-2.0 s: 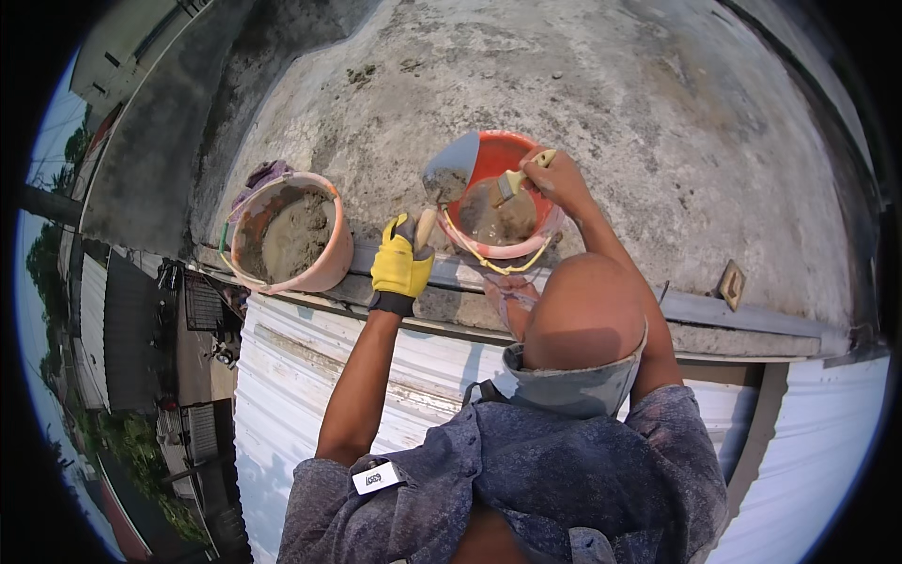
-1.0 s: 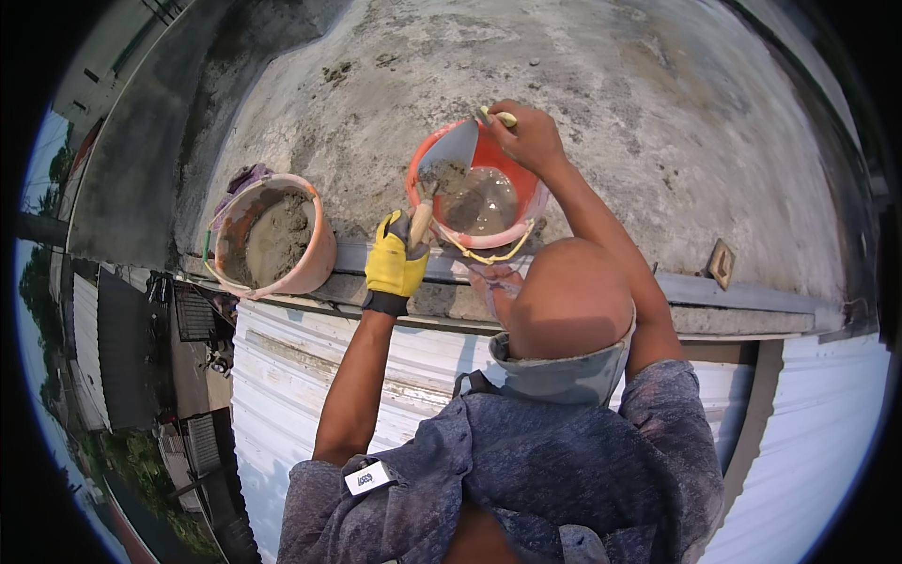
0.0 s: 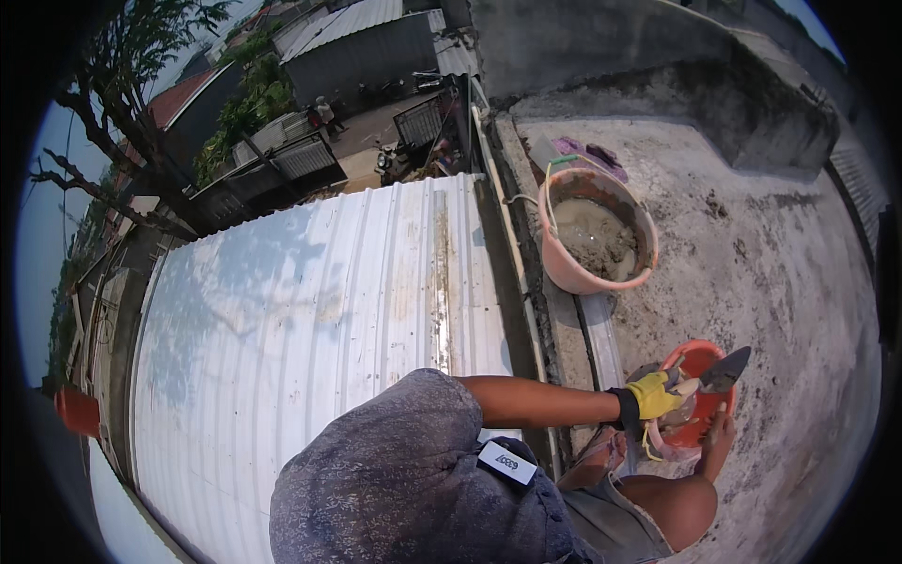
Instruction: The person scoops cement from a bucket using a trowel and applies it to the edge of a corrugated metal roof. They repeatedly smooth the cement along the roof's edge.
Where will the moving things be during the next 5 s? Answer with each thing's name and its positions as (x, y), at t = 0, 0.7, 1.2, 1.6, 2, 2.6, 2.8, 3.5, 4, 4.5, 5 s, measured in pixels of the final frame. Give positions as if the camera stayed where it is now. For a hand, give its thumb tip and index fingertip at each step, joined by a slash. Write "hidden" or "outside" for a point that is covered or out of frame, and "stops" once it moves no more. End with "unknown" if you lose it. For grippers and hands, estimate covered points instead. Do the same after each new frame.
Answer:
pale pink cement bucket: (596, 231) (596, 231) (596, 231) (596, 231) (596, 231) (596, 231) (598, 234) (559, 201) (411, 200) (382, 229) (395, 211)
metal trowel with wooden handle: (713, 376) (734, 442) (706, 397) (733, 407) (650, 368) (659, 336) (637, 336) (590, 359) (660, 341) (669, 302) (504, 181)
left hand: (686, 403)/(688, 397) (436, 402)/(434, 388) (341, 429)/(340, 427) (285, 455)/(286, 457) (355, 408)/(357, 410) (501, 194)/(508, 186) (555, 171)/(553, 167) (570, 136)/(565, 150) (434, 160)/(429, 170) (372, 212)/(372, 216) (386, 198)/(386, 201)
right hand: (715, 408)/(714, 413) (719, 439)/(724, 439) (665, 436)/(685, 431) (691, 443)/(711, 440) (621, 361)/(622, 368) (623, 336)/(624, 341) (611, 324)/(611, 329) (627, 328)/(635, 333) (633, 337)/(622, 347) (627, 302)/(623, 319) (476, 198)/(480, 200)

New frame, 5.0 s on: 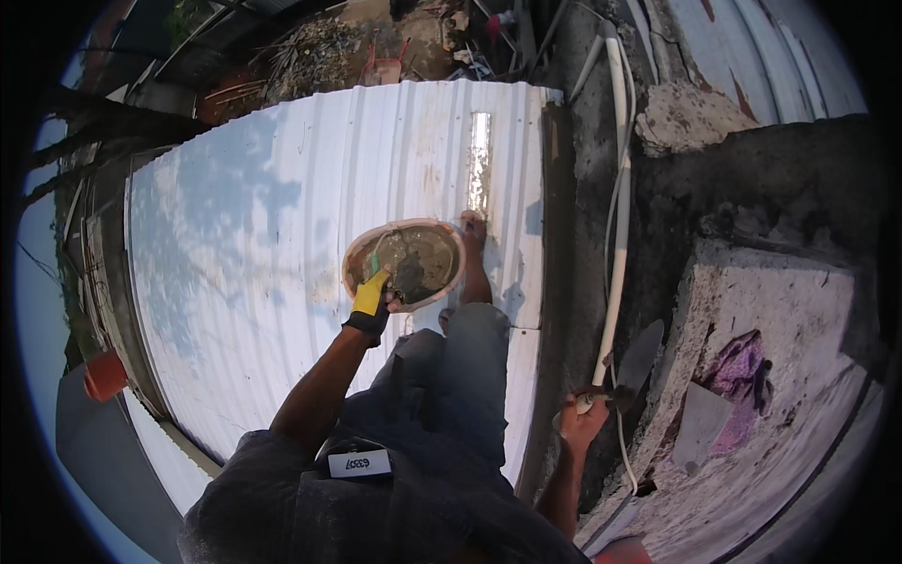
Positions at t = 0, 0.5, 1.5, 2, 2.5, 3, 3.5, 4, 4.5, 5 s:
pale pink cement bucket: (406, 265) (470, 161) (480, 161) (479, 156) (488, 156) stops
metal trowel with wooden handle: (630, 369) (579, 320) (482, 147) (478, 149) (485, 147) (486, 162) (479, 150) (491, 164) (476, 150) (482, 144)
left hand: (385, 269)/(387, 271) (462, 172)/(459, 186) (435, 149)/(435, 155) (439, 153)/(435, 159) (448, 170)/(443, 169) (448, 166)/(445, 171) (443, 156)/(433, 155) (441, 146)/(440, 147) stops
right hand: (570, 396)/(575, 396) (563, 347)/(580, 339) (508, 152)/(509, 144) (501, 160)/(501, 153) (512, 141)/(512, 136) (494, 156)/(502, 154) (509, 138)/(504, 132) (508, 161)/(510, 152) (498, 152)/(495, 141) (500, 144)/(495, 141)

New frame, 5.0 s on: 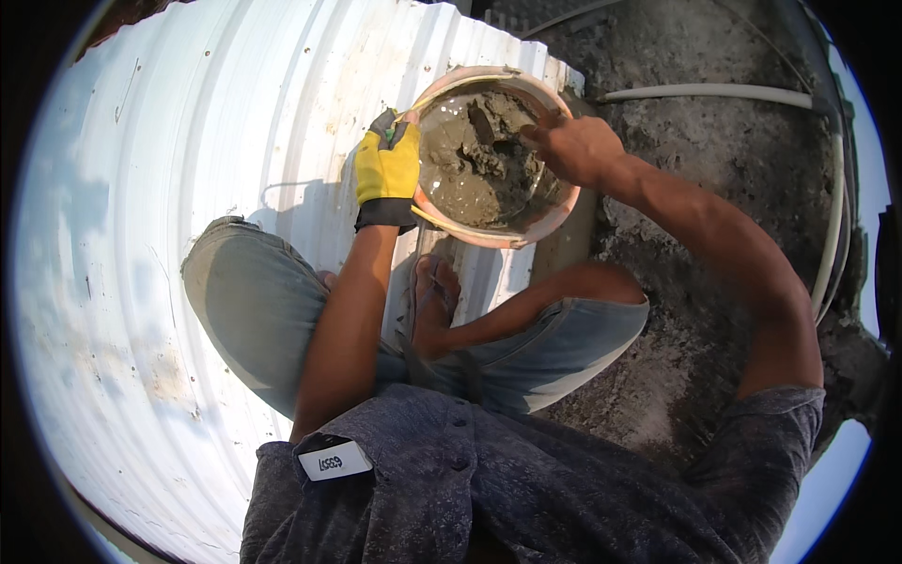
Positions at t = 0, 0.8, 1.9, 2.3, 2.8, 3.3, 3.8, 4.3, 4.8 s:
metal trowel with wooden handle: (505, 131) (489, 164) (473, 175) (528, 146) (484, 126) (509, 172) (524, 163) (472, 190) (515, 138)
left hand: (415, 117)/(397, 118) (404, 112)/(389, 114) (405, 114)/(389, 116) (402, 115)/(385, 115) (405, 116)/(388, 116) (422, 117)/(410, 114) (404, 123)/(396, 121) (395, 122)/(383, 121) (408, 116)/(398, 117)
right hand: (554, 144)/(534, 133) (523, 176)/(511, 189) (507, 210)/(504, 209) (623, 203)/(597, 152) (537, 132)/(511, 122) (540, 201)/(531, 166) (575, 192)/(527, 169) (505, 206)/(503, 206) (601, 166)/(568, 134)

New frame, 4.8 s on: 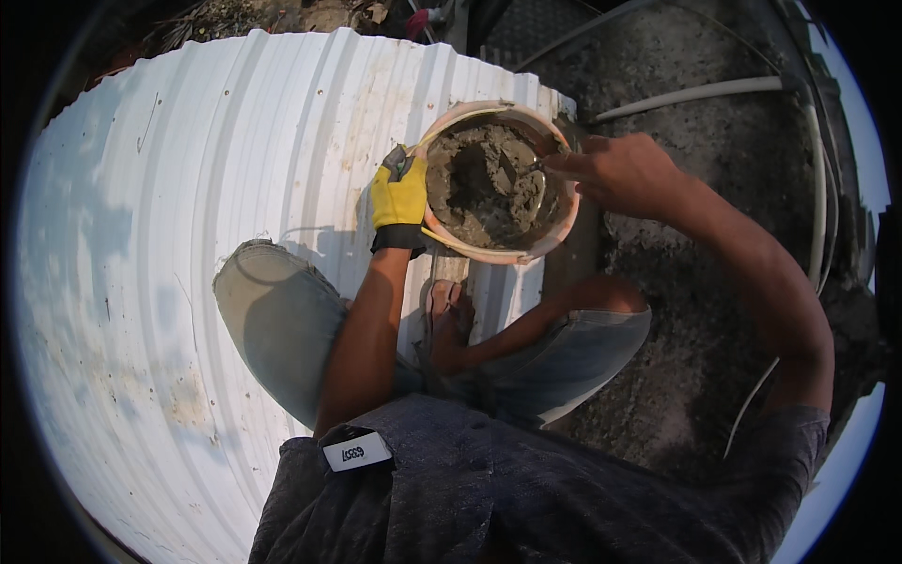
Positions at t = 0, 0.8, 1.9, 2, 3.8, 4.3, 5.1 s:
metal trowel with wooden handle: (516, 165) (524, 186) (518, 174) (513, 172) (507, 189) (488, 178) (512, 131)
right hand: (593, 182)/(562, 157) (591, 219)/(568, 182) (604, 200)/(578, 168) (600, 195)/(571, 165) (554, 209)/(545, 200) (526, 178)/(505, 159) (607, 152)/(578, 123)

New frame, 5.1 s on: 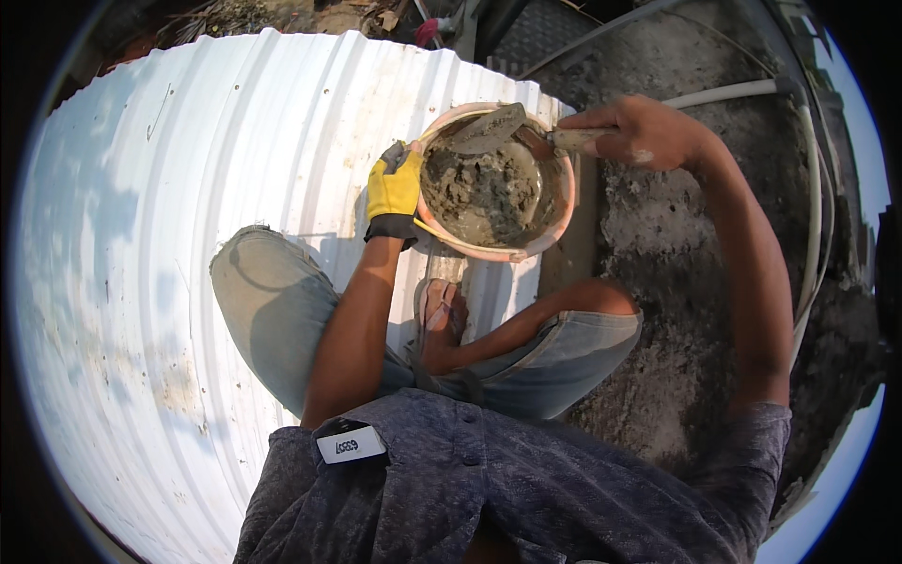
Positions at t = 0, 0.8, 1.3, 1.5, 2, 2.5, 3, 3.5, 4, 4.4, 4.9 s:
metal trowel with wooden handle: (507, 130) (485, 170) (466, 173) (474, 194) (498, 161) (475, 190) (499, 151) (497, 178) (516, 155) (494, 203) (508, 162)
right hand: (600, 151)/(572, 124) (555, 193)/(533, 171) (528, 186)/(503, 176) (498, 210)/(491, 201) (592, 177)/(567, 156) (491, 199)/(482, 205) (581, 174)/(549, 149) (565, 210)/(543, 182) (610, 189)/(590, 158) (516, 201)/(520, 185) (600, 199)/(569, 167)

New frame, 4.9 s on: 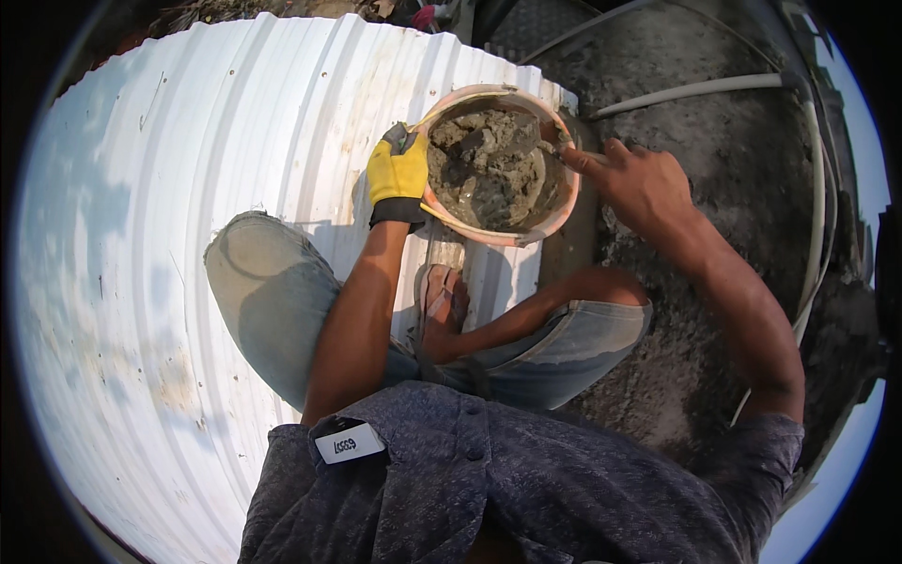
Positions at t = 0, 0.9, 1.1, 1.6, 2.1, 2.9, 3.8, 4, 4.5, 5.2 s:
pale pink cement bucket: (498, 165) (490, 162) (503, 163) (474, 149) (468, 156) (469, 142) (461, 149) (469, 146) (483, 146) (478, 147)
metal trowel with wooden handle: (513, 142) (546, 151) (564, 151) (535, 162) (533, 219) (540, 207) (545, 263) (606, 239) (541, 218) (477, 166)
left hand: (421, 133)/(407, 130) (408, 132)/(397, 130) (419, 124)/(406, 120) (413, 77)/(396, 71) (415, 75)/(397, 71) (403, 71)/(386, 65) (400, 75)/(382, 66) (409, 72)/(388, 62) (427, 72)/(404, 65) (420, 74)/(398, 70)
right hand: (607, 181)/(575, 148) (624, 199)/(621, 183) (603, 242)/(606, 216) (557, 227)/(567, 219) (554, 276)/(561, 267) (566, 260)/(551, 278) (541, 313)/(554, 306) (611, 298)/(625, 283) (582, 266)/(579, 239) (537, 165)/(520, 156)

